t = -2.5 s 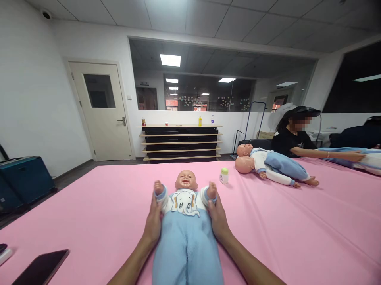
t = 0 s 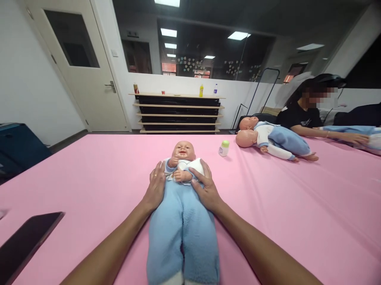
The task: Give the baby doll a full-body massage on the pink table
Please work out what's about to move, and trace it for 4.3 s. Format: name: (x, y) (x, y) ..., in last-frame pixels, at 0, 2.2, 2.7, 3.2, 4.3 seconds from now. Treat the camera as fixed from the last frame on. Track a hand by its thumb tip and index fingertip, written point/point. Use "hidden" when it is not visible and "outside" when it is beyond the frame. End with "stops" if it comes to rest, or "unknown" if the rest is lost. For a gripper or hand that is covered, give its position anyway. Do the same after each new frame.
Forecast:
right hand: (194, 181)/(191, 169) (207, 173)/(211, 160) (187, 186)/(187, 170) (224, 169)/(228, 160) (205, 174)/(210, 161)

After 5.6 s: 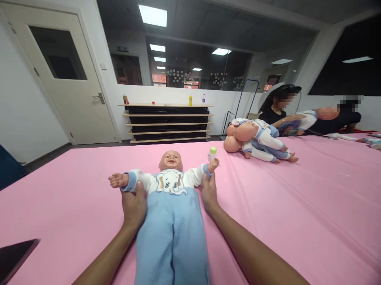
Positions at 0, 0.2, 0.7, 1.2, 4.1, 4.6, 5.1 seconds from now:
left hand: (139, 181)/(132, 174) (150, 183)/(148, 173) (145, 183)/(145, 172) (150, 184)/(154, 173) unknown
right hand: (204, 175)/(207, 165) (187, 183)/(190, 168) (186, 185)/(190, 170) (181, 189)/(181, 176) (199, 177)/(196, 167) (177, 190)/(182, 174) (193, 180)/(196, 168)

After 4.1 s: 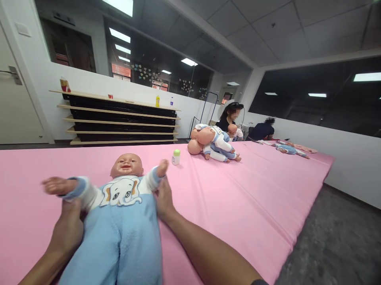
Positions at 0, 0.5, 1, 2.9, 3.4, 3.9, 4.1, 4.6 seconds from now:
baby doll in blue and white elephant outfit: (121, 220) (122, 218) (122, 220) (122, 223) (125, 219) (120, 232) (123, 233) (123, 236)
right hand: (160, 181)/(158, 171) (133, 199)/(141, 179) (153, 185)/(158, 172) (148, 187)/(155, 173) (170, 182)/(165, 184) (146, 277)/(159, 228) outside/(153, 238) outside/(154, 234)

